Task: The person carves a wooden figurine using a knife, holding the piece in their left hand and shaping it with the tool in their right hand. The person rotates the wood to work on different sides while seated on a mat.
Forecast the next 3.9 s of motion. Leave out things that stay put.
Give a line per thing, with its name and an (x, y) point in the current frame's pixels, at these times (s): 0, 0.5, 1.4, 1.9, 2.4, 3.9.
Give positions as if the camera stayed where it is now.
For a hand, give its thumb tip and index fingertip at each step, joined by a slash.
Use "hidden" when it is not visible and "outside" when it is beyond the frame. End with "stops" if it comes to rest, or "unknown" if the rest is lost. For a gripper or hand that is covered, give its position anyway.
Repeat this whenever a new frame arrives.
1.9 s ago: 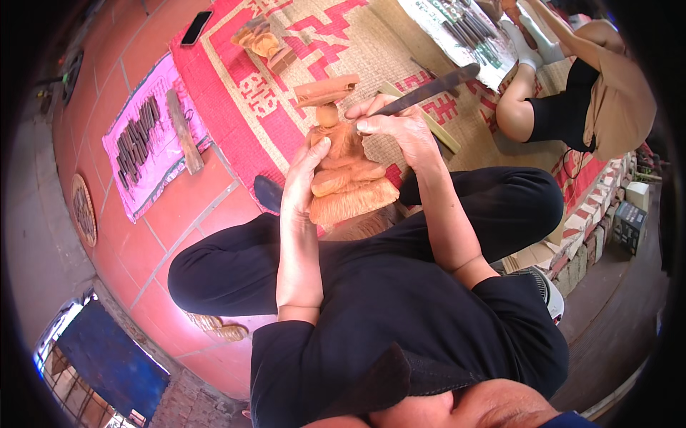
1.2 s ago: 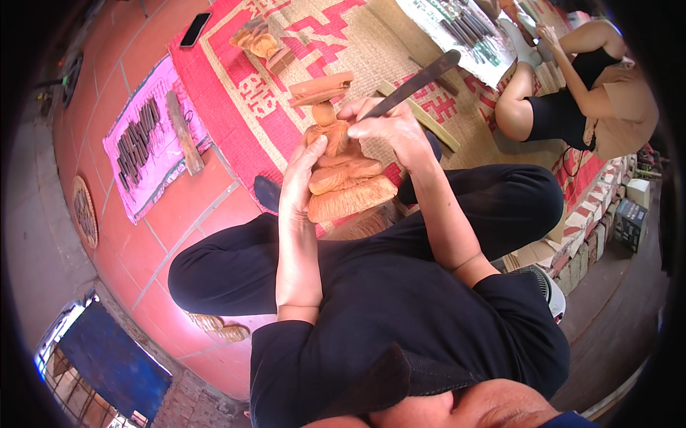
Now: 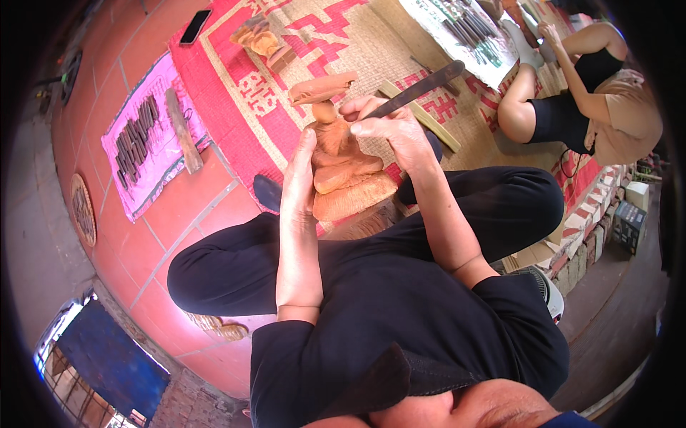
right hand: (358, 128)/(359, 127) (347, 139)/(347, 137) (339, 141)/(342, 132) (340, 140)/(347, 135) (343, 136)/(343, 126) (358, 122)/(357, 116)

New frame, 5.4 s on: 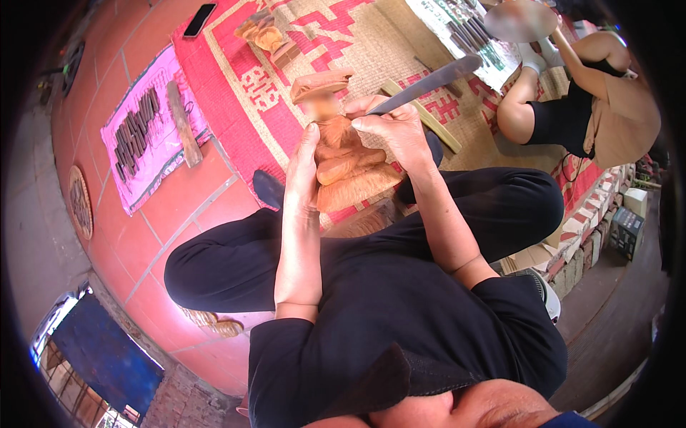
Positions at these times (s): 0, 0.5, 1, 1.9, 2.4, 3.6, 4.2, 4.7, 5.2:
carved wooden figurine: (342, 147) (333, 138) (326, 141) (329, 138) (327, 137) (342, 142) stops
long dark carving knife: (420, 88) (403, 92) (394, 95) (405, 86) (392, 92) (414, 86) stops
right hand: (354, 128)/(357, 122) (343, 131)/(344, 114) (339, 138)/(345, 132) (347, 126)/(343, 111) (340, 135)/(349, 132) (360, 112)/(355, 110) (357, 115)/(357, 113) (360, 114)/(356, 106) (353, 124)/(352, 122)

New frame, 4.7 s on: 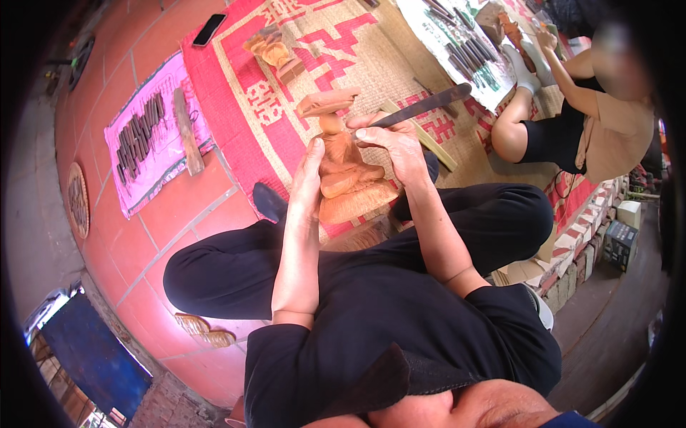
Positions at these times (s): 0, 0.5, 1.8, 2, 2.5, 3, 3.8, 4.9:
carved wooden figurine: (344, 160) (344, 161) (342, 161) (341, 157) (329, 154) (324, 149) (342, 140) (346, 147)
long dark carving knife: (416, 109) (411, 111) (406, 111) (421, 107) (436, 118) (418, 109) (476, 119) (429, 103)
yellowish wooden mallet stick: (423, 137) (423, 137) (423, 137) (423, 137) (423, 137) (401, 127) hidden hidden
left hand: (317, 140)/(335, 135) (319, 141)/(337, 135) (313, 139)/(334, 136) (311, 139)/(333, 138) (300, 138)/(323, 134) (294, 140)/(319, 133) (323, 134)/(339, 129) (310, 133)/(341, 131)
right hand: (361, 133)/(358, 126) (355, 143)/(353, 141) (349, 144)/(346, 137) (370, 120)/(366, 118) (406, 131)/(413, 135) (397, 135)/(405, 133) (391, 129)/(395, 125) (372, 119)/(372, 113)

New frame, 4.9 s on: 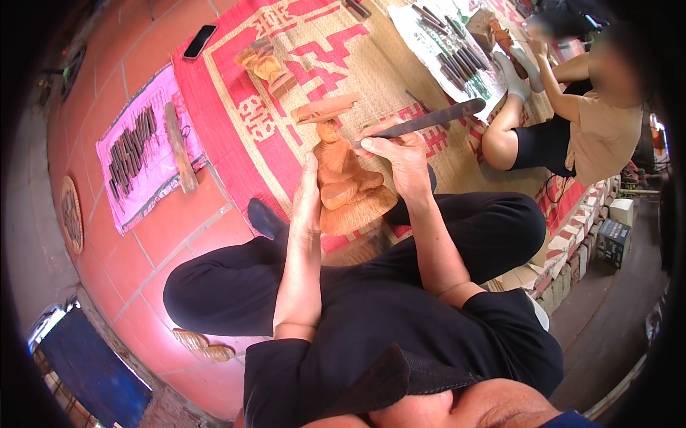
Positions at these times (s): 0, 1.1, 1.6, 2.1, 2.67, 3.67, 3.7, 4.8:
long dark carving knife: (424, 122) (424, 125) (413, 123) (408, 126) (417, 119) (385, 122) (383, 120) (393, 117)
right hand: (367, 140)/(368, 134) (366, 144)/(365, 140) (357, 151)/(357, 145) (350, 157)/(353, 153) (358, 146)/(356, 138) (339, 153)/(342, 145) stops

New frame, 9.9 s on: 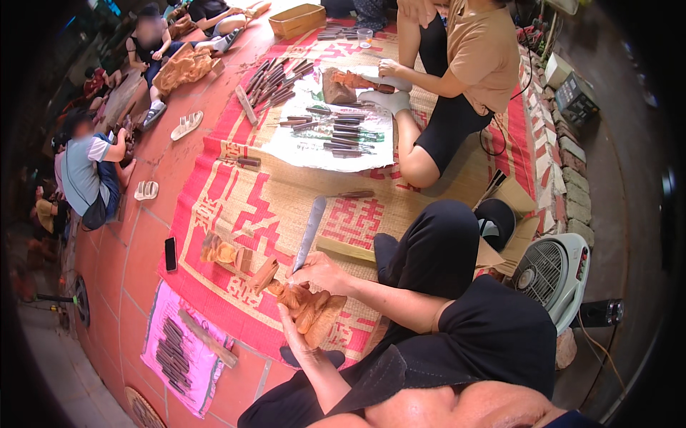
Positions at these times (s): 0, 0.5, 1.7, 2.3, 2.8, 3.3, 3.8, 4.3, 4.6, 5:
carved wooden figurine: (298, 301) (299, 303) (298, 303) (263, 310) (269, 308) (266, 313) (273, 301) (293, 298) (303, 302) (313, 305)
long dark carving knife: (308, 236) (302, 249) (297, 249) (321, 242) (328, 221) (321, 234) (334, 252) (337, 232) (331, 230) (326, 229)
left hand: (277, 305)/(295, 288) (278, 306)/(293, 292) (276, 307)/(290, 291) (256, 316)/(259, 295) (262, 314)/(263, 294) (253, 320)/(255, 307) (265, 311)/(266, 292) (268, 314)/(264, 297) (283, 314)/(285, 296) (299, 312)/(311, 295)
right hand: (292, 283)/(294, 282) (292, 295)/(288, 289) (291, 296)/(287, 289) (295, 270)/(287, 274) (302, 254)/(296, 255) (291, 268)/(287, 263) (301, 255)/(290, 258) (306, 241)/(292, 244) (302, 244)/(289, 248) (301, 245)/(290, 250)

